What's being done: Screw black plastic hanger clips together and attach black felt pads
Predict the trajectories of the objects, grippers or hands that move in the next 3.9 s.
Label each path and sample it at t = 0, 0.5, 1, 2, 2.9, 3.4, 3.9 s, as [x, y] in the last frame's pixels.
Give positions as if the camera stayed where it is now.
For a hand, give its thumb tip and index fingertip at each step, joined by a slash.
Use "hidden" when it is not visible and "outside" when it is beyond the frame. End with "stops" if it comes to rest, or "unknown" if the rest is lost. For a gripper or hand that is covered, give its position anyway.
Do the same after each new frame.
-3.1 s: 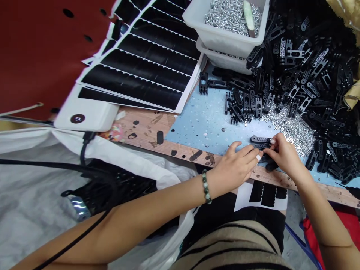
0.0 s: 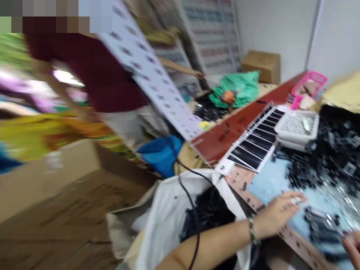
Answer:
bunch of black plastic hanger clips: [323, 227] [323, 227] [323, 227] [318, 214] [328, 223] [328, 223] [336, 223]
left hand: [301, 211]/[309, 206] [305, 219]/[315, 213] [306, 221]/[314, 214] [306, 217]/[317, 214] [305, 211]/[318, 206] [304, 212]/[318, 206] [322, 225]/[327, 219]
right hand: [321, 221]/[319, 218] [333, 209]/[333, 209] [325, 207]/[325, 214] [318, 214]/[316, 208] [327, 203]/[329, 209] [325, 201]/[335, 209] [359, 237]/[348, 220]

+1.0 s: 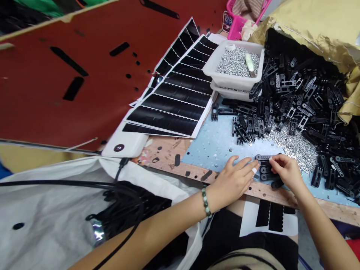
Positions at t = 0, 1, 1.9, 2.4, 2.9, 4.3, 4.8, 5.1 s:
bunch of black plastic hanger clips: [268, 170] [264, 167] [272, 171] [272, 171] [277, 168] [278, 171] [277, 166] [279, 169]
left hand: [253, 178]/[261, 169] [253, 176]/[263, 169] [252, 170]/[264, 161] [252, 171]/[264, 161] [267, 175]/[271, 168] [280, 193]/[275, 154] [271, 178]/[275, 152] [275, 183]/[276, 160]
right hand: [269, 160]/[269, 164] [264, 169]/[262, 165] [271, 155]/[273, 159] [270, 153]/[277, 157] [292, 171]/[286, 162] [286, 168]/[280, 165] [271, 177]/[260, 169] [314, 177]/[302, 171]

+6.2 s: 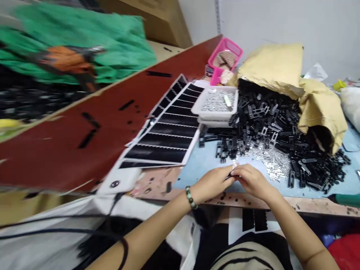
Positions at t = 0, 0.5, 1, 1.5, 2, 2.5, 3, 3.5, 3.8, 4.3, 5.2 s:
black plastic hanger clip: [229, 175] [257, 176] [259, 163] [257, 173] [257, 163] [260, 176] [234, 164] [238, 172] [249, 169] [246, 172] [250, 178]
left hand: [237, 178]/[240, 172] [259, 180]/[259, 182] [261, 168]/[261, 166] [261, 179]/[258, 176] [258, 168]/[257, 164] [259, 179]/[262, 171] [274, 168]/[280, 172] [242, 174]/[242, 169] [248, 168]/[248, 166] [242, 172]/[249, 168] [253, 163]/[257, 155]
right hand: [241, 178]/[234, 175] [304, 140]/[305, 141] [282, 158]/[282, 155] [263, 174]/[263, 173] [267, 164]/[264, 165] [268, 171]/[267, 164] [251, 173]/[251, 174] [261, 180]/[261, 179] [257, 174]/[255, 169] [251, 177]/[249, 176] [261, 159]/[257, 154]

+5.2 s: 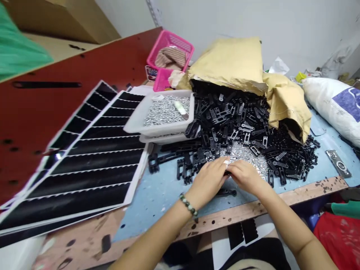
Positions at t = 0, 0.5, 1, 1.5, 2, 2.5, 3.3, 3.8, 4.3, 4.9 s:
black plastic hanger clip: [227, 172] [223, 169] [225, 173] [231, 177] [212, 173] [225, 185] [226, 185] [226, 188] [225, 191] [225, 191]
black plastic hanger clip: hidden hidden hidden hidden hidden hidden hidden [242, 168] [233, 162] [240, 163]
left hand: [226, 176]/[229, 166] [226, 172]/[226, 167] [228, 173]/[229, 173] [237, 178]/[233, 178] [217, 173]/[218, 173] [226, 183]/[230, 184] [224, 183]/[228, 185] [242, 171]/[245, 165] [237, 163]/[239, 159] [243, 164]/[242, 161]
right hand: [236, 170]/[230, 165] [275, 137]/[278, 132] [276, 136]/[272, 136] [234, 165]/[231, 162] [229, 179]/[230, 178] [234, 185]/[231, 183] [238, 179]/[237, 177] [251, 166]/[246, 162] [272, 146]/[270, 144] [248, 160]/[248, 156]

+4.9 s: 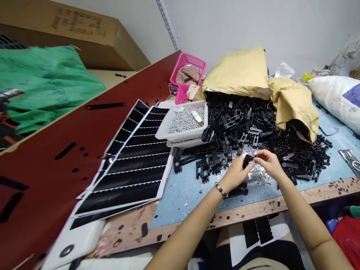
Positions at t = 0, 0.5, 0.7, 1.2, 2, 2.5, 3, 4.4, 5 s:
black plastic hanger clip: [247, 160] [244, 164] [228, 165] [240, 177] [238, 180] stops
black plastic hanger clip: hidden hidden hidden hidden [251, 158] [244, 159] [243, 162] [239, 173] [236, 164]
left hand: [252, 163]/[251, 160] [245, 168]/[241, 172] [233, 167]/[233, 167] [241, 176]/[243, 179] [247, 162]/[252, 152] [247, 160]/[247, 160] [248, 164]/[246, 163] [237, 175]/[239, 178] [232, 167]/[235, 166]
right hand: [256, 159]/[256, 155] [248, 165]/[248, 165] [244, 173]/[243, 172] [247, 179]/[244, 178] [262, 154]/[259, 153] [278, 146]/[277, 144] [250, 161]/[249, 162] [246, 175]/[242, 173] [245, 169]/[243, 167]

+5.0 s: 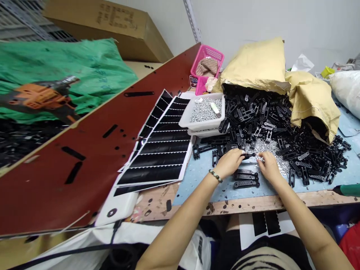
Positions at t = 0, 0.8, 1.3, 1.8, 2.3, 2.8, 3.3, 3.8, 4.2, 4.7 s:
black plastic hanger clip: [248, 155] [253, 163] [250, 165] [250, 165] [250, 167] [250, 169] [250, 169] [250, 169] hidden hidden
black plastic hanger clip: hidden hidden hidden hidden hidden hidden [279, 148] [260, 151] [259, 150] [259, 157]
left hand: [244, 157]/[247, 157] [248, 162]/[250, 162] [247, 163]/[248, 165] [248, 163]/[248, 165] [248, 166]/[249, 168] [249, 162]/[251, 159] [279, 150]/[280, 149] [266, 145]/[264, 148] [266, 152]/[263, 153] [265, 159]/[259, 161]
right hand: [257, 161]/[255, 158] [259, 164]/[255, 160] [256, 166]/[253, 165] [255, 165]/[253, 164] [257, 166]/[255, 166] [291, 148]/[287, 144] [289, 146]/[284, 143] [285, 143]/[281, 140] [269, 153]/[265, 148] [264, 155]/[267, 154]

